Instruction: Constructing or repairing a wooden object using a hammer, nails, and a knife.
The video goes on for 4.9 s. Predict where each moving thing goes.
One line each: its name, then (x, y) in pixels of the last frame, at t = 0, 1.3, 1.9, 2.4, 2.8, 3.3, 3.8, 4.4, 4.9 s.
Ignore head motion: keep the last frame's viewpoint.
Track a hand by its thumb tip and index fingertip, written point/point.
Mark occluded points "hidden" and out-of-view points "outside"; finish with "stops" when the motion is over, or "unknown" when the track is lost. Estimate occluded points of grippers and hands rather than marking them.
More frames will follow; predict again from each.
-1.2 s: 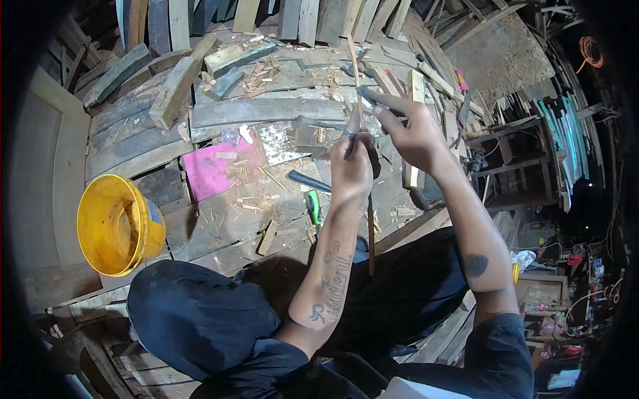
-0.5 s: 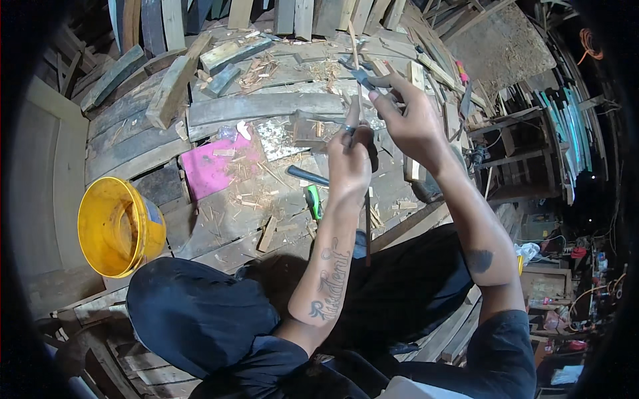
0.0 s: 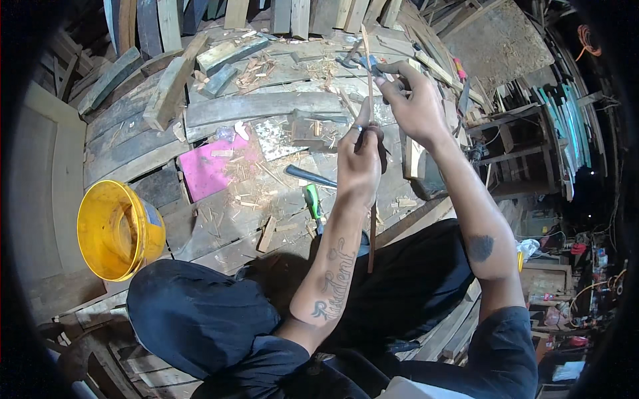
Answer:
long thin wooden strip: (372, 118) (353, 116) (368, 117) (405, 126) (362, 115) (369, 118) (403, 129) (362, 119) (366, 118)
blue-handled utility knife: (374, 66) (367, 72) (377, 68) (432, 48) (371, 63) (377, 57) (446, 47) (368, 69) (372, 65)
left hand: (375, 128)/(384, 130) (356, 128)/(351, 105) (369, 133)/(362, 108) (401, 143)/(400, 123) (362, 132)/(357, 105) (364, 141)/(362, 106) (406, 146)/(397, 125) (365, 131)/(357, 110) (368, 129)/(375, 129)
right hand: (382, 81)/(385, 71) (385, 96)/(381, 76) (397, 90)/(392, 74) (424, 52)/(425, 43) (393, 83)/(385, 66) (395, 80)/(389, 61) (444, 53)/(447, 42) (390, 92)/(378, 70) (389, 88)/(379, 66)

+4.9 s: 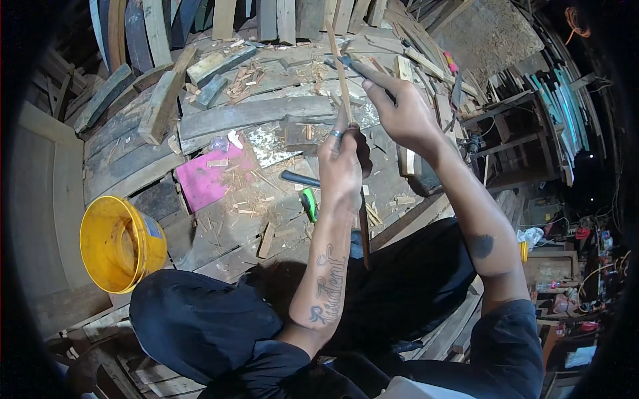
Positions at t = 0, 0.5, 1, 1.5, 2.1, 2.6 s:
long thin wooden strip: (349, 119) (345, 118) (350, 122) (355, 123) (334, 119) (365, 122)
blue-handled utility knife: (351, 65) (372, 48) (361, 59) (407, 48) (334, 84) (388, 36)
left hand: (353, 129)/(360, 129) (349, 132)/(347, 114) (351, 132)/(356, 123) (357, 135)/(355, 119) (341, 128)/(336, 110) (372, 132)/(376, 135)
right hand: (370, 86)/(359, 66) (384, 65)/(378, 49) (375, 74)/(367, 57) (410, 59)/(401, 44) (359, 107)/(345, 85) (391, 51)/(388, 36)

